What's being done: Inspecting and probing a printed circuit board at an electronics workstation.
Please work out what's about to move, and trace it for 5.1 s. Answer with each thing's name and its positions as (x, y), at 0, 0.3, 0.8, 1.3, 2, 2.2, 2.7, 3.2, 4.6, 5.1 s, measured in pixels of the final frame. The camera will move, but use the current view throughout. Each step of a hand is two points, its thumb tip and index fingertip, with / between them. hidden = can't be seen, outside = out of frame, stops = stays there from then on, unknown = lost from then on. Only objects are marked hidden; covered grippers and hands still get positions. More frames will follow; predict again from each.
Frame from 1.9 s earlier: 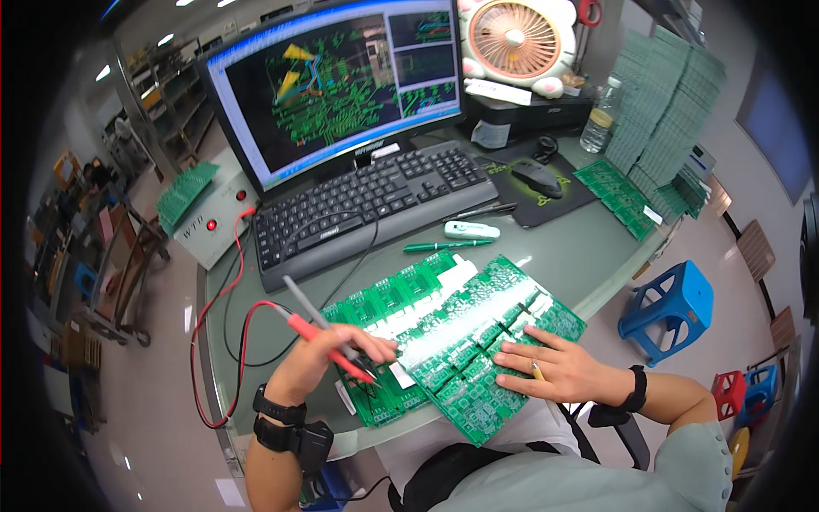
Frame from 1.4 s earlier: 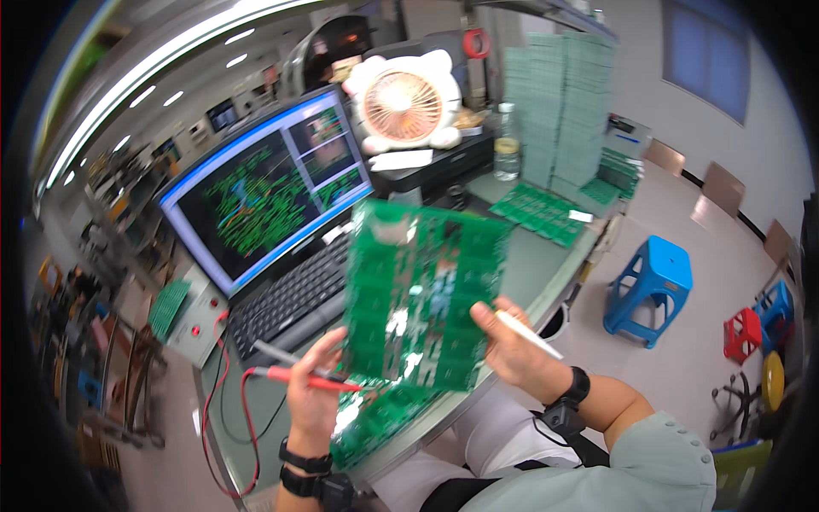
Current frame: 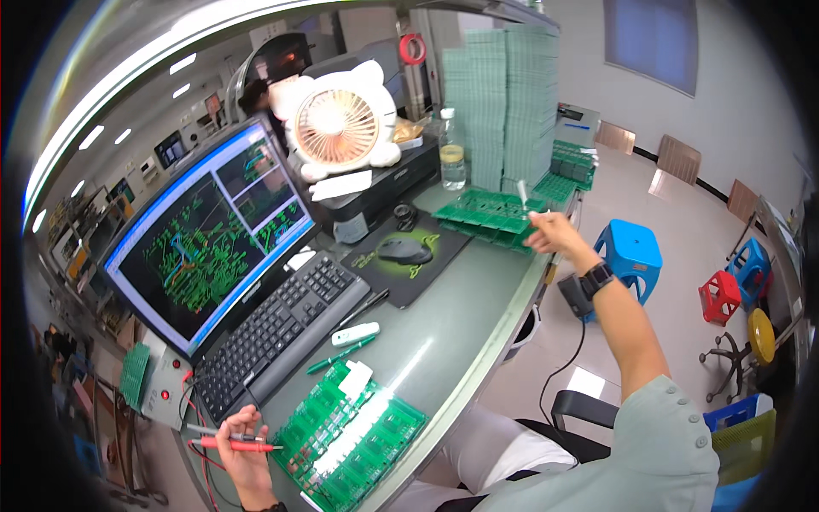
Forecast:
red test probe: (238, 445) (256, 432) (277, 428) (279, 429) (280, 428) (284, 428) (259, 403) (266, 404) (205, 448) (273, 446)
gray test probe: (228, 434) (238, 420) (259, 422) (261, 423) (262, 422) (263, 420) (237, 392) (244, 395) (196, 444) (247, 430)
white pen-shaped craft knife: (525, 198) (515, 231) (397, 255) (336, 281) (337, 280) (356, 280) (381, 282) (380, 286) (420, 442) (438, 332)
green circuit board panel: (348, 438) (348, 438) (348, 438) (348, 438) (348, 438) (348, 438) (348, 438) (348, 438) (345, 441) (300, 328)
left hand: (222, 424)/(243, 421) (243, 408)/(262, 416) (282, 417)/(284, 410) (286, 417)/(289, 411) (287, 414)/(292, 409) (289, 413)/(292, 411) (254, 386)/(276, 386) (252, 385)/(273, 380) (186, 436)/(203, 422) (245, 426)/(283, 401)
right hand: (530, 218)/(530, 227) (477, 226)/(479, 239) (357, 255)/(357, 261) (311, 273)/(314, 273) (318, 271)/(321, 268) (344, 259)/(345, 253) (363, 274)/(356, 262) (364, 273)/(357, 262) (403, 454)/(376, 434) (377, 308)/(374, 312)

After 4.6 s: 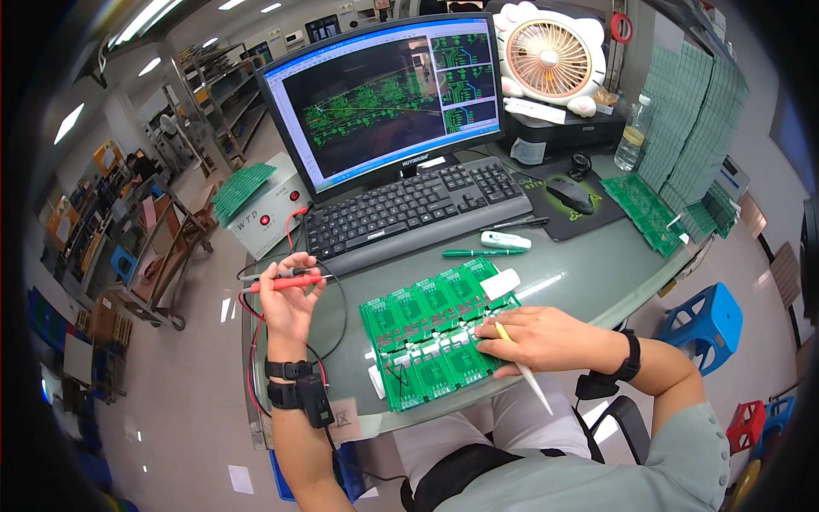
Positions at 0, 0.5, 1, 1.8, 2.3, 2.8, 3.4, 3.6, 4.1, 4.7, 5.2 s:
red test probe: (287, 283) (384, 305) (381, 299) (361, 317) (369, 317) (374, 315) (380, 316) stops
gray test probe: (279, 275) (365, 278) (379, 266) (355, 288) (360, 295) (362, 296) (368, 296) (371, 295) stops
white pen-shaped craft knife: (522, 366) (602, 269) (602, 247) (529, 284) (533, 283) (565, 231) (579, 205) (576, 208) (576, 208) (575, 207) (572, 197)
green circuit board panel: (443, 335) (477, 204) (462, 313) (486, 343) (488, 345) stops
left hand: (273, 263)/(302, 257) (370, 272)/(420, 265) (393, 276)/(422, 294) (366, 287)/(409, 309) (368, 285)/(410, 314) (381, 294)/(403, 316) (402, 321)/(402, 313) (407, 322)/(408, 310) stops
right hand: (499, 371)/(487, 339) (565, 220)/(554, 224) (561, 218)/(553, 193) (507, 300)/(502, 279) (513, 303)/(508, 281) (531, 218)/(529, 214) (562, 198)/(567, 179) (565, 202)/(567, 178) (565, 205)/(565, 185) (566, 205)/(565, 185) (549, 173)/(547, 168)

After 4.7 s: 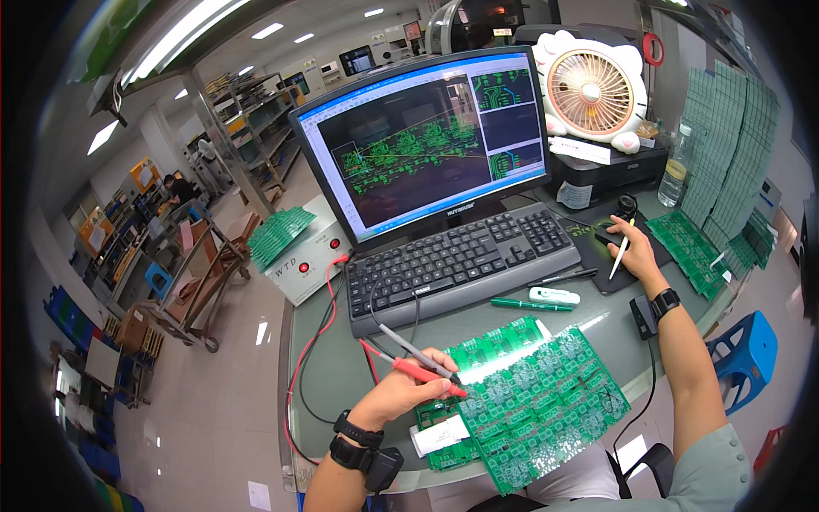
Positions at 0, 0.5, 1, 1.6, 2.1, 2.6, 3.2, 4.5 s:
red test probe: (429, 378) (429, 377) (428, 378) (422, 379) (415, 385) (415, 388) stops
gray test probe: (418, 355) (419, 353) (416, 352) (519, 362) (528, 376) (525, 381) (525, 384) (528, 388)
white pen-shaped craft knife: (621, 251) (621, 247) (455, 354) (554, 362) (554, 375) (549, 379) (549, 382) (551, 388)
left hand: (452, 385)/(454, 373) (453, 384)/(455, 372) (453, 385)/(455, 370) (448, 389)/(439, 379) (439, 395)/(424, 383) (438, 400)/(424, 388) stops
right hand: (612, 249)/(611, 228) (598, 223)/(596, 216) (420, 364)/(424, 347) (514, 375)/(516, 367) (521, 396)/(524, 375) (518, 399)/(516, 380) (518, 405)/(518, 381) (517, 407)/(519, 387)

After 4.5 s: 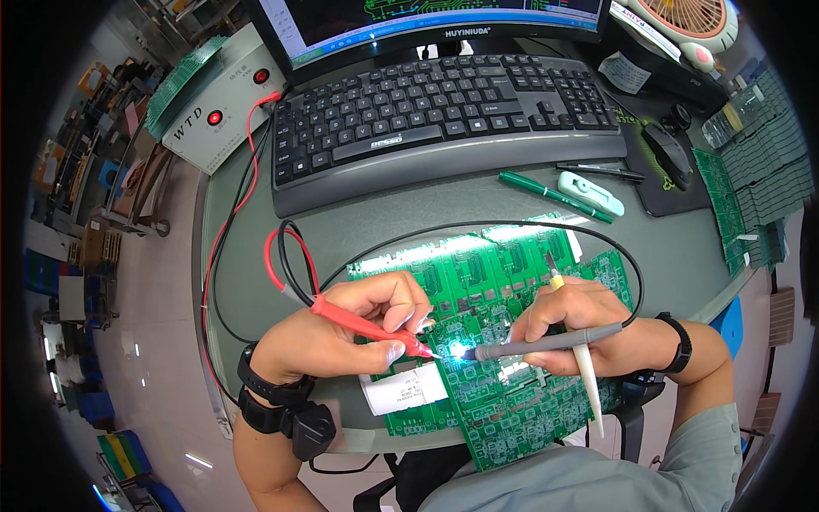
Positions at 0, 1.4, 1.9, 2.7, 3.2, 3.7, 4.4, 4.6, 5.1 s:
red test probe: (371, 330) (363, 315) (372, 314) stops
gray test probe: (548, 343) (343, 248) (359, 242) stops
white pen-shaped craft knife: (582, 353) (565, 345) (557, 344) (556, 346) (555, 346) (555, 346) (555, 350) (555, 348) (561, 371)
left hand: (401, 348)/(381, 329) (404, 340)/(396, 305) (412, 341)/(408, 309) (414, 344)/(411, 310) (418, 340)/(415, 310) unknown
right hand: (524, 367)/(535, 340) (502, 376)/(488, 359) (496, 366)/(498, 348) (496, 364)/(494, 347) (496, 367)/(493, 348) (497, 366)/(495, 348) (497, 364)/(497, 348) (496, 364)/(495, 348) (499, 386)/(487, 372)

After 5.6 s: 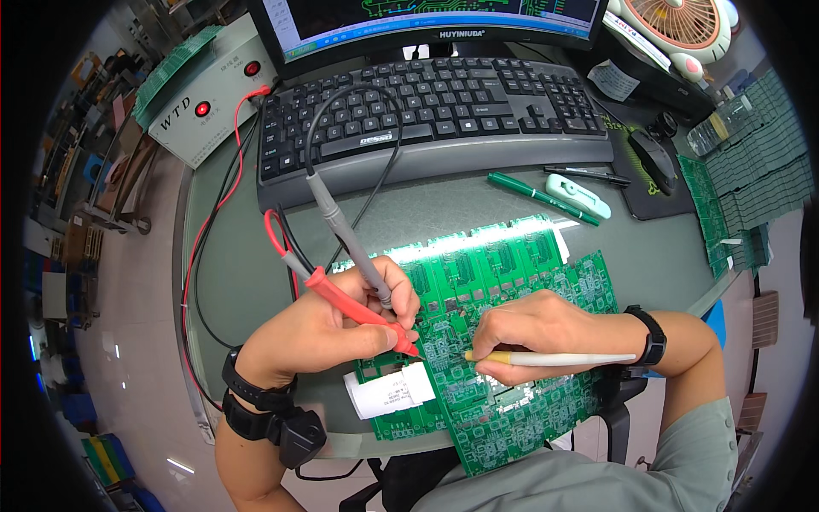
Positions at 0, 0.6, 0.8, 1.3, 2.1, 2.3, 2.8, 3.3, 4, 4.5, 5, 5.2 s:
red test probe: (362, 314) (362, 315) (362, 315) (350, 302) (332, 287) (396, 309) (398, 296) (372, 296) (356, 263) (294, 231) (335, 257) (325, 271)
gray test probe: (349, 239) (349, 240) (349, 240) (323, 241) (313, 247) (389, 271) (376, 257) (339, 261) (318, 223) (273, 204) (321, 205) (314, 226)
white pen-shaped craft knife: (548, 358) (546, 360) (547, 359) (629, 174) (590, 387) (652, 397) (675, 345) (727, 253) (705, 243) (613, 217) (587, 426) (577, 422)
green circuit board panel: (522, 365) (522, 365) (522, 365) (522, 365) (516, 346) (563, 375) (592, 163) (734, 158) (707, 215) stops
green circuit board panel: (445, 300) (445, 300) (445, 300) (445, 300) (445, 300) (445, 300) (445, 300) (445, 300) (445, 300) (445, 300) (468, 322) (474, 325)
right hand: (482, 370)/(487, 352) (481, 370)/(488, 353) (481, 369)/(487, 352) (591, 132)/(580, 128) (570, 401)/(565, 379) (627, 388)/(623, 388) (668, 333)/(657, 260) (732, 235)/(745, 207) (691, 233)/(713, 199) (580, 190)/(567, 155) (556, 422)/(566, 405) (549, 417)/(563, 406)

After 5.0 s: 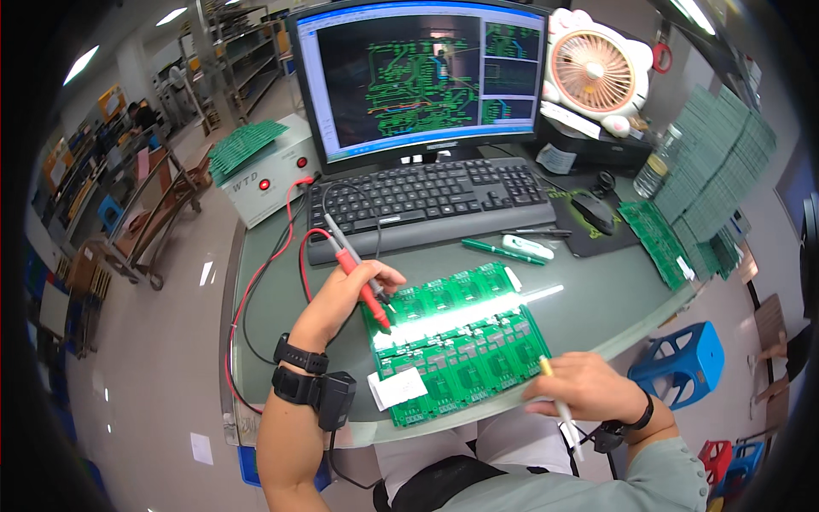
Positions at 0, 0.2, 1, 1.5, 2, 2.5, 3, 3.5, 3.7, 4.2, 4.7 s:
red test probe: (363, 292) (358, 297) (300, 346) (327, 370) (390, 299) (406, 276) (422, 300) (425, 300) (428, 300) (396, 269) (386, 265)
gray test probe: (356, 257) (353, 267) (288, 318) (317, 339) (365, 275) (390, 254) (406, 280) (406, 279) (411, 277) (374, 247) (371, 242)
white pen-shaped craft knife: (561, 406) (552, 407) (504, 427) (585, 321) (586, 215) (582, 211) (530, 198) (525, 178) (533, 176) (576, 218) (574, 219)
green circuit board panel: (456, 343) (462, 345) (447, 357) (477, 341) stops
left hand: (374, 263)/(397, 281) (374, 274)/(389, 300) (292, 307)/(329, 323) (329, 335)/(363, 358) (400, 275)/(420, 292) (426, 267)/(434, 274) (442, 297)/(447, 294) (445, 296)/(450, 295) (449, 296)/(452, 297) (410, 252)/(423, 264) (389, 240)/(408, 248)
right hand: (533, 406)/(538, 391) (527, 405)/(536, 393) (486, 439)/(483, 409) (552, 336)/(540, 302) (560, 187)/(548, 189) (557, 187)/(546, 190) (514, 179)/(513, 181) (514, 166)/(517, 168) (524, 160)/(528, 162) (558, 192)/(555, 191) (558, 195)/(555, 193)

